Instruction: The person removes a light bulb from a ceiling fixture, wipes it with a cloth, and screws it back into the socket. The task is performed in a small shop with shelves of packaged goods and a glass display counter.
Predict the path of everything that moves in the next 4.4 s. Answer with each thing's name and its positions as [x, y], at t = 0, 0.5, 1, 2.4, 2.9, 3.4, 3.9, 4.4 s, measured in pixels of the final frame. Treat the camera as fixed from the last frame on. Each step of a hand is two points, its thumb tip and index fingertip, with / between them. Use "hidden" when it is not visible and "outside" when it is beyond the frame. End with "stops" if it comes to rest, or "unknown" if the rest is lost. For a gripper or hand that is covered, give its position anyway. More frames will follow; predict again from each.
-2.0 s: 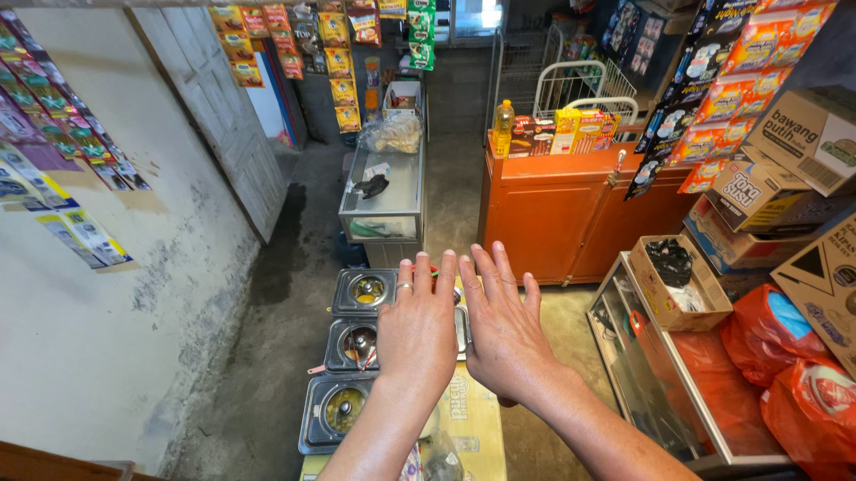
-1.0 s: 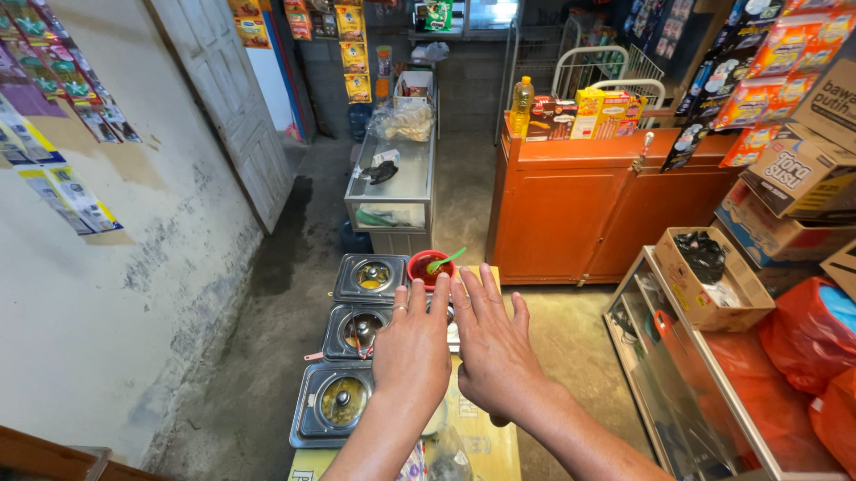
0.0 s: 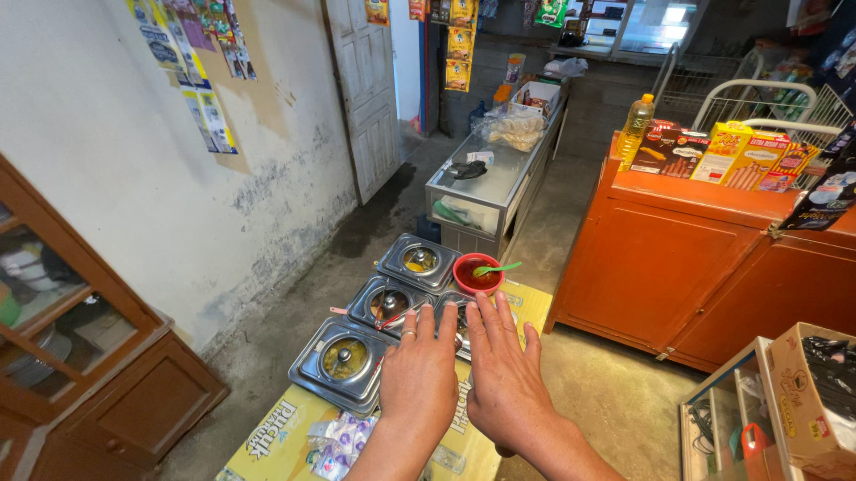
pale green cloth: [504, 450] [508, 470] hidden outside outside outside hidden hidden
left hand: [444, 370]/[447, 306] [444, 379]/[446, 315] [430, 419]/[435, 358] outside outside outside outside outside
right hand: [484, 385]/[473, 301] [488, 398]/[472, 317] [475, 436]/[453, 356] outside outside outside outside outside

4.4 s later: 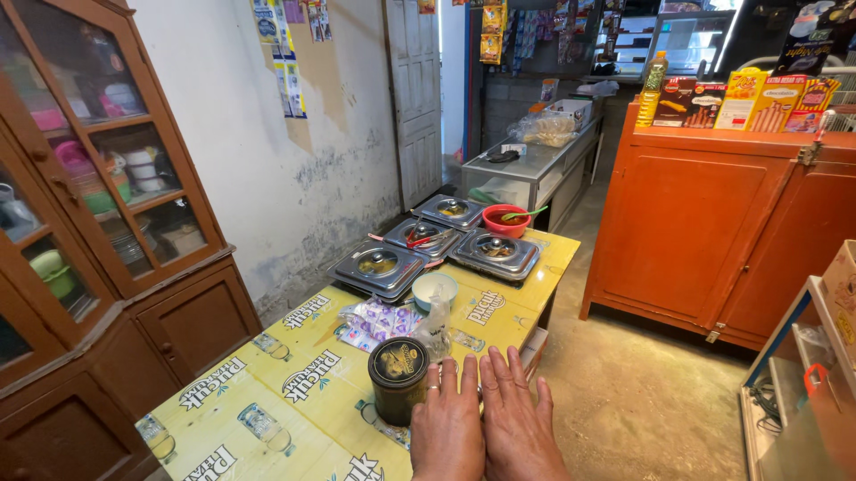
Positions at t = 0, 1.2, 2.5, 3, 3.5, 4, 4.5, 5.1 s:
left hand: [474, 404]/[465, 356] [387, 451]/[379, 385] outside/[196, 448] [91, 368]/[92, 326] [95, 318]/[109, 293] [136, 304]/[149, 286] [192, 298]/[205, 284] [240, 293]/[258, 276]
right hand: [479, 430]/[487, 350] [434, 459]/[415, 375] outside/[234, 440] [149, 378]/[137, 322] [123, 317]/[122, 269] [155, 306]/[166, 272] [210, 322]/[229, 292] [263, 304]/[278, 290]

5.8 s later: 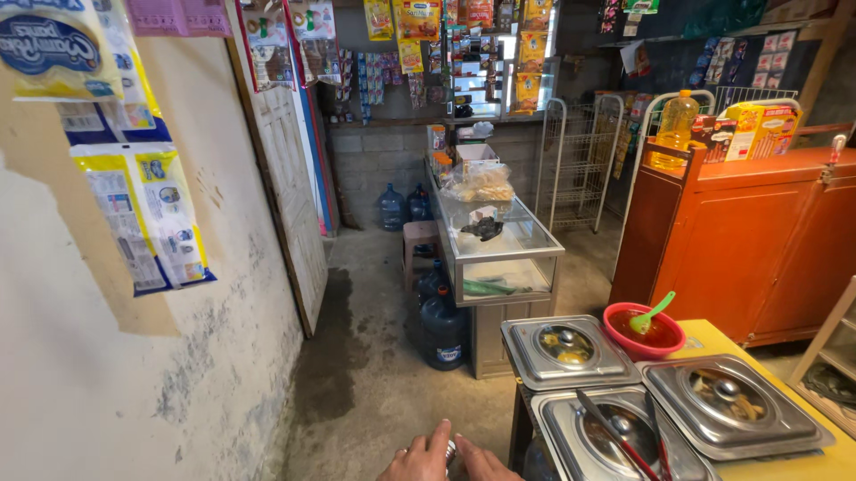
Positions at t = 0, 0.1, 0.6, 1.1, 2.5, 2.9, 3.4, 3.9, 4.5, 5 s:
left hand: [446, 458]/[441, 421] [447, 444]/[442, 411] [434, 361]/[427, 335] [431, 300]/[433, 281] [449, 236]/[453, 220] [468, 233]/[473, 224] [480, 241]/[486, 231] [489, 261]/[494, 254] [491, 273]/[496, 269] [490, 275]/[492, 274]
right hand: [470, 466]/[464, 438] [464, 453]/[456, 429] [443, 370]/[447, 349] [438, 309]/[442, 291] [455, 248]/[462, 234] [470, 247]/[477, 237] [479, 252]/[484, 246] [493, 263]/[496, 258] [497, 283]/[499, 281] [498, 280]/[500, 280]

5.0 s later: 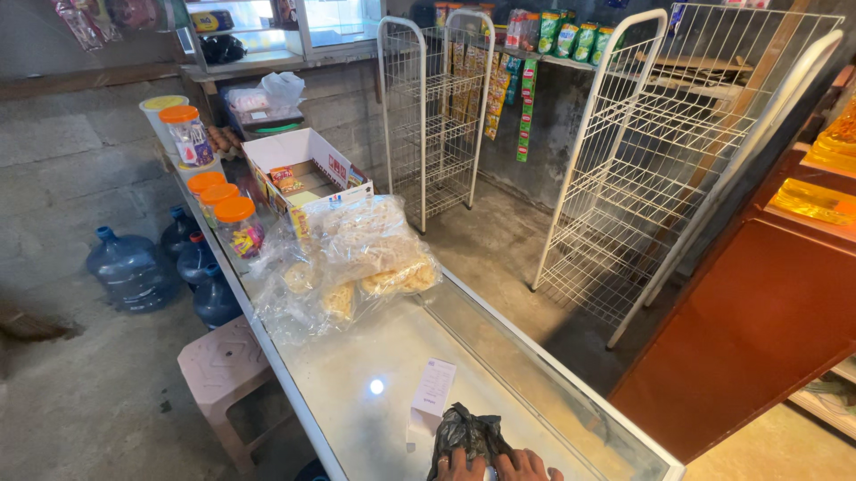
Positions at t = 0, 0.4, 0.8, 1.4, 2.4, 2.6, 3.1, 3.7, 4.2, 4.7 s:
pale green cloth: hidden hidden hidden hidden hidden hidden [337, 463] [282, 363] [343, 283] [378, 288]
unlit white light bulb: [491, 474] [491, 474] [491, 474] [491, 474] [491, 468] [480, 457] [316, 371] [262, 290] [333, 225] [367, 227]
left hand: [479, 466]/[479, 457] [481, 470]/[484, 459] [486, 462]/[491, 440] [478, 461]/[476, 438] [483, 472]/[486, 437] [469, 474]/[476, 435] [304, 407]/[316, 339] [255, 333]/[264, 278] [308, 262]/[322, 225] [325, 258]/[344, 224]
right hand: [499, 470]/[500, 461] [508, 474]/[508, 462] [513, 474]/[513, 457] [498, 453]/[500, 435] [493, 463]/[488, 439] [487, 457]/[482, 419] [325, 396]/[326, 340] [280, 311]/[279, 269] [347, 245]/[351, 215] [380, 242]/[384, 217]

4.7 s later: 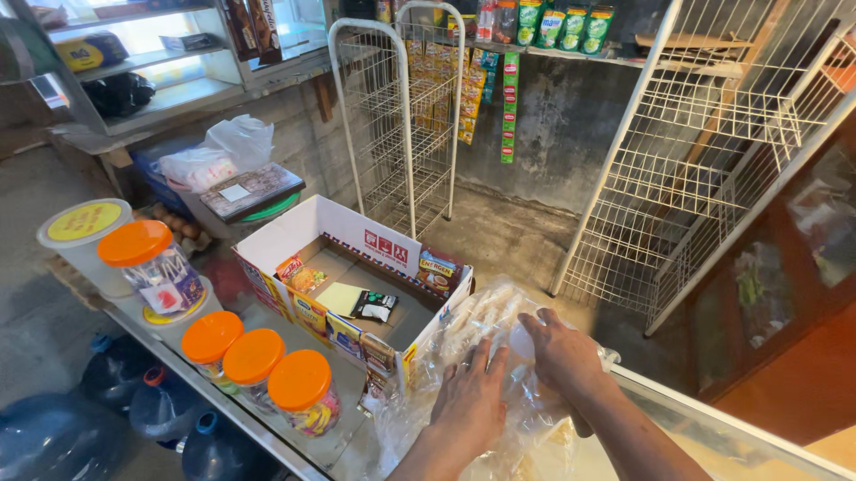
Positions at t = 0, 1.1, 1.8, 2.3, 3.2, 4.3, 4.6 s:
pale green cloth: [580, 425] [537, 428] [291, 471] hidden hidden hidden hidden
unlit white light bulb: [524, 341] hidden [525, 319] [525, 319] [525, 319] [525, 319] hidden
left hand: [499, 411]/[499, 348] [478, 403]/[479, 335] [288, 459]/[294, 346] [211, 437]/[214, 364] [202, 386]/[208, 310] [301, 230]/[308, 177] [318, 182]/[325, 139]
right hand: [540, 352]/[524, 313] [510, 358]/[512, 300] [305, 387]/[315, 331] [211, 418]/[233, 362] [181, 377]/[188, 311] [311, 214]/[324, 168] [318, 167]/[328, 115]

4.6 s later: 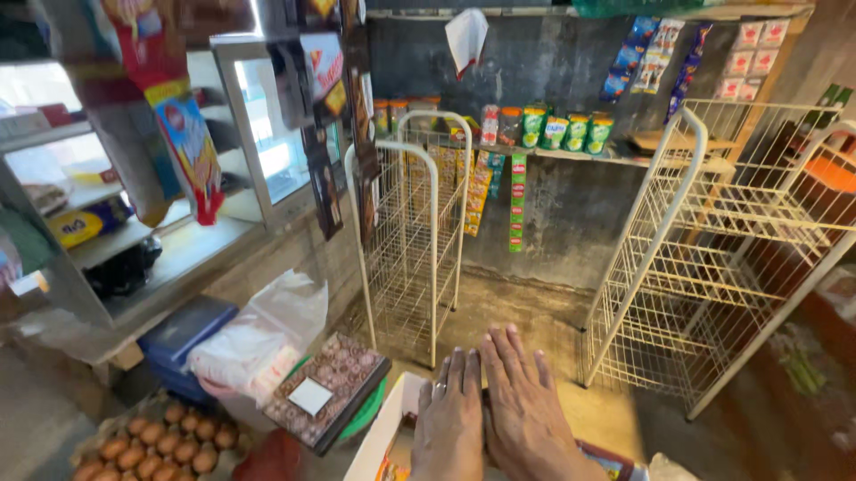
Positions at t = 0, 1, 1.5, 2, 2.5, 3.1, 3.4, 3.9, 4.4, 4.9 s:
pale green cloth: hidden hidden hidden hidden hidden [834, 188] outside outside hidden hidden
left hand: [478, 412]/[470, 353] [537, 333]/[524, 293] [579, 322]/[564, 267] [769, 209]/[761, 11] [757, 246]/[730, 111] [745, 209]/[728, 134] [748, 115]/outside unknown
right hand: [490, 403]/[488, 337] [568, 314]/[562, 269] [588, 305]/[596, 244] [851, 79]/outside outside [840, 164]/[814, 89] outside outside unknown

